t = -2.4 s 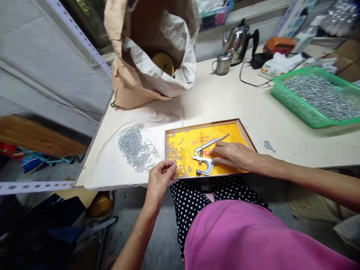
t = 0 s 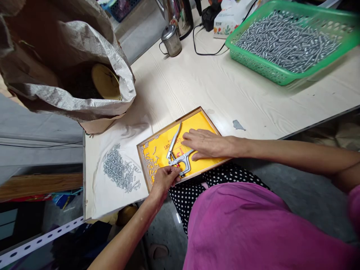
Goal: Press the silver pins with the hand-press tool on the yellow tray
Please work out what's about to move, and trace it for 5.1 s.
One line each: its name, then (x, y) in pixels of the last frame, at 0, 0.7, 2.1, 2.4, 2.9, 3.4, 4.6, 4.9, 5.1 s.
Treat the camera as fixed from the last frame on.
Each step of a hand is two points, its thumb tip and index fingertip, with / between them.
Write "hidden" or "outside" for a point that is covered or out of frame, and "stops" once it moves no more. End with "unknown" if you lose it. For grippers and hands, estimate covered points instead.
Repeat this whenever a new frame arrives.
silver hand-press pliers: (180, 157) (181, 156) (180, 150) (177, 155) (174, 159) (174, 159) (185, 154) stops
small silver pin: hidden hidden hidden hidden hidden (154, 161) (181, 163) (182, 164) (183, 165)
left hand: (186, 166)/(181, 174) (185, 167)/(180, 175) (192, 155)/(193, 154) (174, 161)/(175, 158) (128, 163)/(133, 164) (151, 163)/(152, 164) (184, 162)/(181, 165) (184, 164)/(182, 167) (186, 163)/(183, 169)
right hand: (191, 155)/(186, 147) (192, 151)/(185, 137) (188, 136)/(189, 133) (183, 130)/(185, 132) (186, 131)/(186, 134) (187, 158)/(189, 157) (202, 147)/(201, 153) stops

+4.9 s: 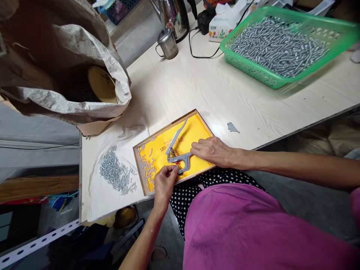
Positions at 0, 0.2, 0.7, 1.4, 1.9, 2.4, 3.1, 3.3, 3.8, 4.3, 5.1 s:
silver hand-press pliers: (181, 157) (181, 157) (182, 156) (184, 155) (189, 152) (188, 150) (178, 159) stops
left hand: (180, 166)/(178, 169) (182, 166)/(179, 171) (183, 166)/(179, 173) (185, 162)/(180, 156) (194, 151)/(191, 140) (191, 151)/(189, 148) (171, 165)/(174, 162) (179, 174)/(184, 168) (174, 177)/(173, 178) (130, 170)/(131, 171) (134, 166)/(135, 168)
right hand: (198, 150)/(196, 154) (199, 150)/(195, 154) (195, 151)/(181, 133) (195, 151)/(195, 140) (198, 150)/(195, 142) (195, 144)/(195, 146) (193, 140)/(193, 142) (194, 141)/(194, 142) (196, 142)/(195, 144) (196, 141)/(196, 144) (192, 143)/(193, 144)

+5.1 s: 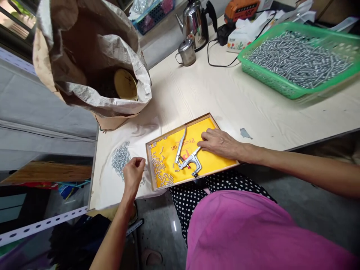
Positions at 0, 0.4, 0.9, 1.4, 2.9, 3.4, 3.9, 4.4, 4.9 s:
silver hand-press pliers: (188, 158) (192, 157) (195, 156) (195, 154) (198, 153) (202, 154) (202, 156) (207, 156) (196, 156)
small silver pin: (144, 160) (183, 165) (188, 165) (189, 167) (191, 168) (192, 167) (192, 167) hidden hidden
left hand: (145, 160)/(146, 162) (187, 166)/(183, 165) (192, 166)/(188, 167) (192, 165)/(188, 171) (194, 168)/(191, 176) (195, 167)/(190, 176) (193, 166)/(190, 170) (205, 154)/(201, 146) (200, 157)/(198, 154)
right hand: (203, 144)/(204, 146) (211, 151)/(212, 156) (212, 151)/(212, 156) (212, 150)/(211, 155) (196, 130)/(195, 134) (206, 151)/(201, 136) (209, 156)/(209, 143) (206, 152)/(207, 147) (202, 149)/(203, 141)

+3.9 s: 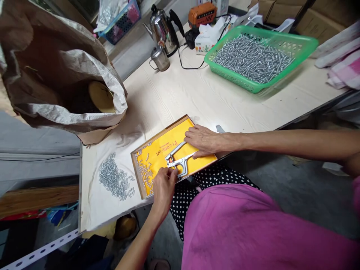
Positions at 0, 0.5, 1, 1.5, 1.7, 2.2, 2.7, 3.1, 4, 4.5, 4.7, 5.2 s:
silver hand-press pliers: (180, 159) (184, 158) (175, 160) (163, 168) (163, 169) (141, 182) (141, 182) (141, 188) (167, 161) (170, 160) (172, 160) (173, 161)
small silver pin: hidden hidden hidden hidden hidden (123, 180) (120, 188) (137, 187) (170, 169) (173, 170) (174, 173) (175, 174)
left hand: (177, 168)/(176, 173) (188, 155)/(184, 148) (184, 159)/(182, 156) (139, 175)/(144, 173) (126, 182)/(131, 178) (124, 180)/(126, 181) (119, 186)/(120, 189) (138, 188)/(138, 185) (173, 167)/(170, 171) (177, 169)/(172, 174) (178, 171)/(174, 175) (181, 172)/(175, 177)
right hand: (192, 156)/(190, 144) (188, 153)/(189, 148) (185, 150)/(185, 143) (179, 138)/(180, 141) (179, 139)/(180, 142) (147, 156)/(148, 156) (119, 184)/(123, 189) (152, 170)/(154, 167) (187, 153)/(188, 157) (189, 155)/(188, 158) (188, 158)/(184, 153) (188, 158)/(180, 141)

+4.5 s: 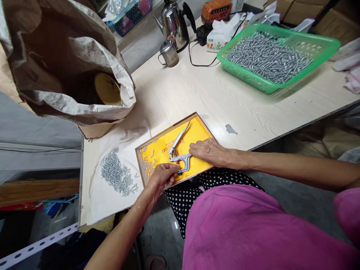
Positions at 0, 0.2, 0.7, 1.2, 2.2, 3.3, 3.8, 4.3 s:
silver hand-press pliers: (181, 157) (183, 158) (183, 159) (185, 159) (190, 153) (171, 166) (173, 163) (173, 162)
small silver pin: hidden hidden hidden hidden hidden (134, 175) (174, 170) (166, 169)
left hand: (184, 167)/(178, 172) (185, 170)/(180, 173) (188, 171)/(182, 175) (183, 164)/(177, 157) (185, 154)/(184, 146) (135, 177)/(139, 177) (174, 171)/(176, 173) (166, 169)/(166, 173)
right hand: (196, 153)/(195, 157) (195, 157)/(191, 151) (194, 156)/(187, 139) (193, 157)/(191, 145) (188, 154)/(186, 143) (186, 136)/(187, 139) stops

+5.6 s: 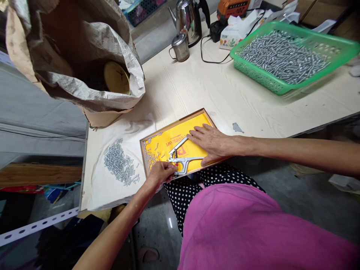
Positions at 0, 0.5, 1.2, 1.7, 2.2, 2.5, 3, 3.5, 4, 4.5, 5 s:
silver hand-press pliers: (182, 158) (181, 156) (185, 151) (179, 152) (181, 158) stops
small silver pin: hidden hidden hidden hidden (138, 165) (138, 164) (175, 166) stops
left hand: (181, 168)/(175, 172) (182, 162)/(179, 153) (187, 152)/(184, 152) (194, 158)/(194, 159) (136, 165)/(137, 165) (139, 164)/(142, 165) (176, 166)/(175, 170) (176, 167)/(173, 174) stops
right hand: (197, 161)/(188, 138) (195, 157)/(192, 147) (190, 146)/(191, 147) (184, 133)/(186, 134) (186, 135)/(187, 138) (187, 135)/(187, 137) (185, 135)/(186, 138) (186, 135)/(184, 138) (189, 137)/(187, 137) (187, 148)/(180, 136) (193, 157)/(181, 141)

